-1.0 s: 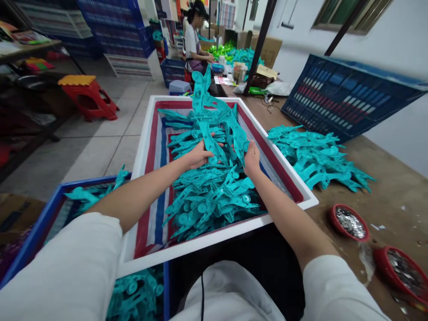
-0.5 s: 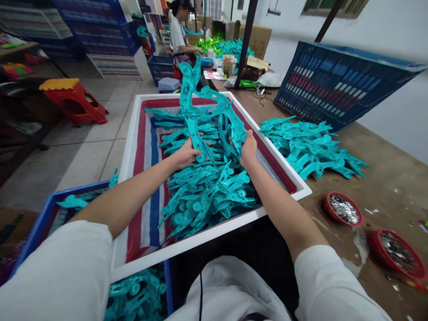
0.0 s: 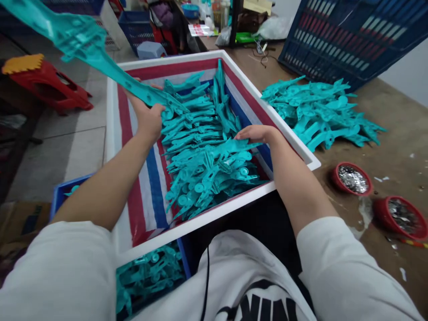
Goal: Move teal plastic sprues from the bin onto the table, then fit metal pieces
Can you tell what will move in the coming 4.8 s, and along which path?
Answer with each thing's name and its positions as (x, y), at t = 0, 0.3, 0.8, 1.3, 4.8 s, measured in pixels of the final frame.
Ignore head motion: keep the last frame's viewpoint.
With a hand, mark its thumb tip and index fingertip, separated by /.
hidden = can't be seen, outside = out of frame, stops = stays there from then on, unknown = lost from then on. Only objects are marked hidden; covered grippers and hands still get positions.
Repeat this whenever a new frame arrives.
teal plastic sprue: (104, 64) (200, 87) (238, 82) (322, 104) hidden
left hand: (169, 100)/(142, 79) (203, 137)/(203, 118) (217, 159)/(216, 155) (204, 177)/(211, 171) (227, 172)/(220, 178)
right hand: (236, 138)/(236, 141) (226, 134)/(226, 130) (222, 109)/(226, 107) (306, 124)/(312, 128) (217, 152)/(215, 149)

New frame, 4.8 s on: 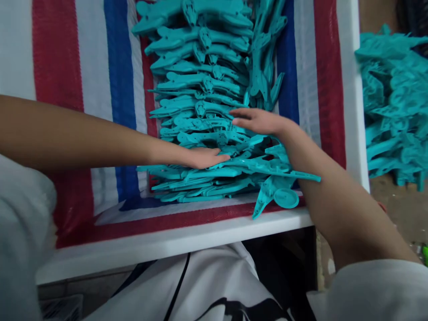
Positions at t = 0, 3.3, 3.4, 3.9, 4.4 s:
teal plastic sprue: hidden (200, 77) (201, 74) (201, 49) (199, 12)
left hand: (232, 156)/(220, 155) (197, 89)/(197, 77) (195, 79)/(196, 66) unknown
right hand: (231, 123)/(227, 114) (223, 159)/(219, 164) stops

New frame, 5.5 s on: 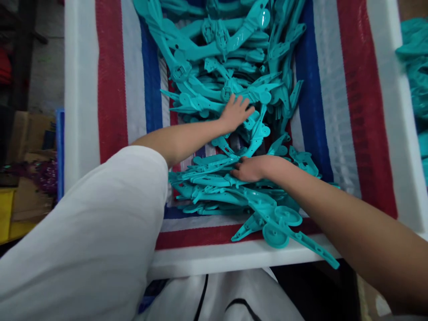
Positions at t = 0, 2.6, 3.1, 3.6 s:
curved teal plastic piece: hidden hidden (298, 47) outside
right hand: (234, 176)/(236, 179) (252, 99)/(247, 67) (272, 62)/(275, 79) (225, 108)/(265, 64)

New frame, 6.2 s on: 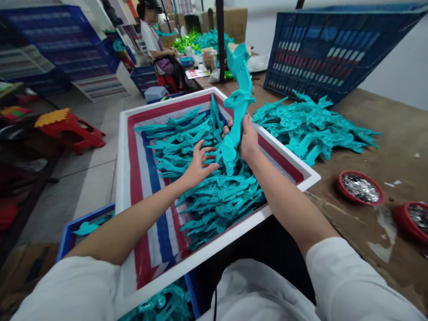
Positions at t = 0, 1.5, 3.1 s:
teal plastic sprue: hidden (175, 130) (286, 115)
left hand: (219, 165)/(208, 139) (172, 131)/(152, 111) (205, 159)/(199, 156)
right hand: (245, 106)/(227, 114) (224, 155)/(225, 154) (268, 111)/(260, 124)

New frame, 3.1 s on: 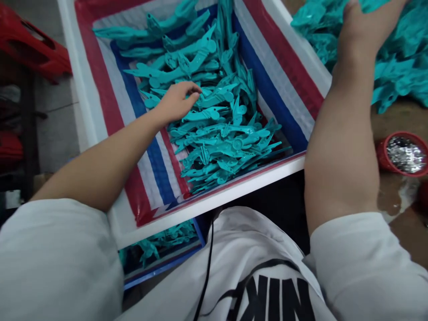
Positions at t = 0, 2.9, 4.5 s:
left hand: (206, 97)/(199, 93) (190, 118)/(192, 115) (181, 35)/(179, 37)
right hand: outside/(306, 31) (241, 43)/(236, 53) (184, 96)/(193, 72)

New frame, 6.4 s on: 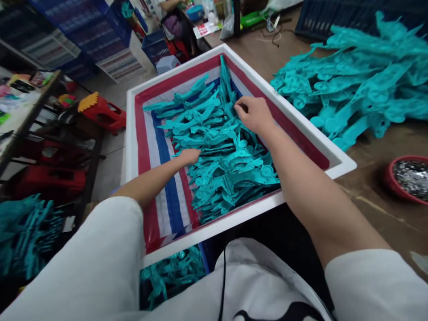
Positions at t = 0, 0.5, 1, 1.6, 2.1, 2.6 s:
teal plastic sprue: hidden hidden (163, 93) (156, 110) (167, 111) (167, 113)
left hand: (201, 161)/(200, 159) (202, 157)/(199, 156) (170, 129)/(165, 124) (195, 123)/(188, 115) (199, 122)/(193, 120) (177, 115)/(183, 119)
right hand: (232, 105)/(233, 109) (228, 119)/(226, 123) (224, 120)/(226, 120) (207, 137)/(212, 139) (197, 148)/(210, 143) (228, 98)/(235, 110)

